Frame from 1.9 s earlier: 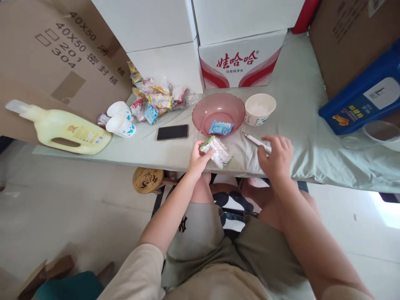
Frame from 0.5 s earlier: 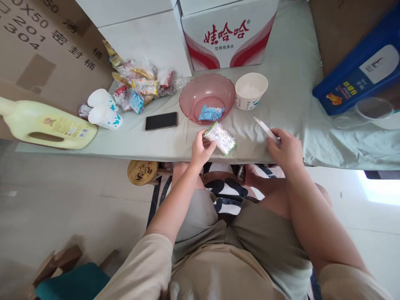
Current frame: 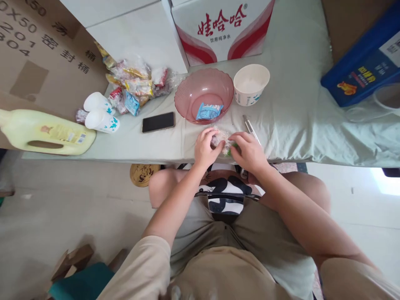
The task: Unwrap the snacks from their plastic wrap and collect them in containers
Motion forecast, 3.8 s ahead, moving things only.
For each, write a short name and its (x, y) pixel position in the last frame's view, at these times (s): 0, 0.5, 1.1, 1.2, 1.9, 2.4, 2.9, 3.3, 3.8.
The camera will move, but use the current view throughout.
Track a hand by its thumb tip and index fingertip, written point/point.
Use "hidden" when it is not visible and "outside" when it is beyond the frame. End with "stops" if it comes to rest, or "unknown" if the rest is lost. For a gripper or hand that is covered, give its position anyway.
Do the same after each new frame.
green-edged snack packet: (222, 144) (216, 134) (208, 139) (209, 140) (207, 134) (210, 134) (206, 137) stops
clear plastic wrap: (221, 142) (214, 136) (210, 143) (212, 143) (215, 134) (218, 136) (215, 140) (213, 144) (214, 147)
left hand: (223, 141)/(219, 135) (196, 123)/(195, 125) (196, 140)/(198, 135) (195, 141)/(198, 137) (206, 138)/(203, 134) (208, 133)/(206, 135) (202, 145)/(199, 150) (196, 151)/(191, 159) (201, 149)/(200, 141)
right hand: (233, 146)/(227, 141) (238, 140)/(228, 135) (222, 145)/(217, 143) (228, 140)/(223, 143) (229, 137)/(227, 124) (232, 139)/(228, 131) (235, 144)/(235, 145) (234, 143)/(242, 153) (228, 151)/(242, 161)

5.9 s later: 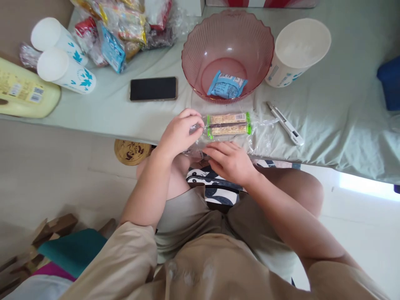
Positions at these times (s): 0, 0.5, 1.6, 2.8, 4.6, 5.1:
green-edged snack packet: (229, 124) (229, 124) (229, 124) (253, 123) (202, 70) (202, 70)
clear plastic wrap: (229, 133) (226, 130) (226, 126) (218, 124) (226, 131) (228, 127)
left hand: (200, 131)/(204, 129) (191, 109)/(192, 111) (189, 95)/(186, 105) (203, 110)/(195, 114) (205, 129)/(210, 128) (208, 112)/(202, 113)
right hand: (211, 157)/(202, 152) (213, 156)/(211, 156) (219, 149)/(215, 151) (243, 131)/(244, 123) unknown

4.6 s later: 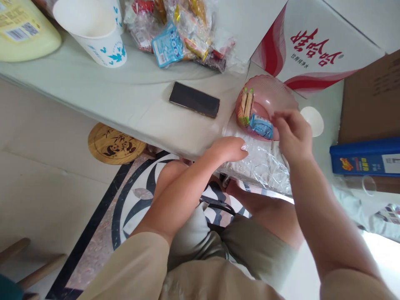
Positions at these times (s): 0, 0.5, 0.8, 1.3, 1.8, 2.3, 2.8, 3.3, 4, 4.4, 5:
clear plastic wrap: (261, 161) (263, 158) (266, 167) (272, 203) (265, 185) (264, 193) (270, 196) (272, 205) (264, 206) (263, 198) (262, 180)
left hand: (242, 153)/(241, 152) (262, 144)/(252, 142) (264, 143)/(251, 139) (265, 147)/(256, 144) (259, 146)/(249, 148) (259, 146)/(246, 148) (263, 144)/(247, 148) (256, 146)/(249, 148) (255, 145)/(249, 146) (252, 133)/(245, 139) (249, 131)/(246, 136)

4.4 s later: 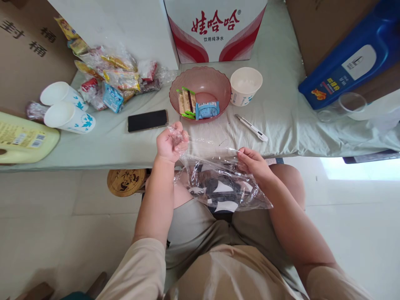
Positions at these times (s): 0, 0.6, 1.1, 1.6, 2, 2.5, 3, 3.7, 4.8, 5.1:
clear plastic wrap: (217, 173) (215, 158) (214, 154) (214, 150) (213, 151) (212, 148) (218, 142) (225, 140) (219, 143) (219, 142)
left hand: (179, 127)/(175, 134) (178, 126)/(175, 132) (179, 124)/(177, 131) (178, 124)/(176, 131) (181, 126)/(177, 132) (179, 124)/(176, 126) (176, 124)/(174, 122) (197, 142)/(198, 143) (181, 127)/(182, 132) (190, 130)/(187, 134)
right hand: (237, 153)/(240, 159) (240, 148)/(243, 151) (236, 155)/(238, 150) (236, 154)/(237, 150) (245, 155)/(241, 145) (241, 172)/(237, 150) (256, 148)/(256, 151) (257, 152)/(256, 152) (255, 146)/(254, 149) (257, 144)/(254, 150)

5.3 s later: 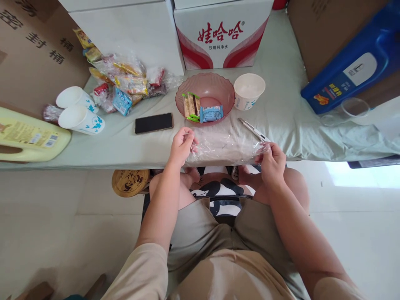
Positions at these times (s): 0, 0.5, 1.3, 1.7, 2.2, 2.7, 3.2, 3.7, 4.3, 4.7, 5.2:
clear plastic wrap: (227, 148) (230, 146) (228, 152) (228, 153) (211, 169) (194, 168) (209, 138) (209, 131) (211, 128) (211, 126) (214, 136)
left hand: (196, 130)/(193, 135) (204, 148)/(202, 131) (202, 150)/(201, 142) (208, 148)/(209, 141) (203, 153)/(200, 144) (197, 148)/(197, 139) (191, 125)/(198, 127) (212, 141)/(191, 116) (203, 132)/(194, 123) (207, 140)/(203, 129) (208, 138)/(206, 134)
right hand: (264, 142)/(259, 147) (269, 140)/(266, 145) (261, 149)/(265, 143) (258, 154)/(264, 143) (242, 174)/(250, 154) (202, 173)/(199, 169) (210, 143)/(211, 148) (211, 142)/(209, 146) (218, 131)/(219, 119) (221, 129)/(219, 114) (221, 136)/(215, 132)

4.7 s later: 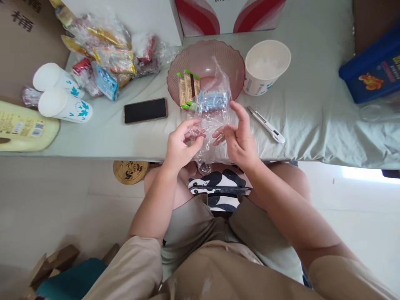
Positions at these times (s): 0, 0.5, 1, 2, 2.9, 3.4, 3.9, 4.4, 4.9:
clear plastic wrap: (210, 121) (214, 132) (230, 164) (220, 139) (227, 145) (232, 141) (228, 138) (214, 127) (280, 37)
left hand: (205, 138)/(200, 123) (207, 133)/(205, 128) (224, 144)/(212, 148) (218, 138)/(216, 130) (213, 138)/(211, 138) (220, 141)/(217, 139) (225, 139)/(221, 135) (214, 132)/(206, 131) (263, 58)/(272, 47)
right hand: (222, 127)/(220, 104) (222, 131)/(216, 126) (238, 151)/(236, 153) unknown

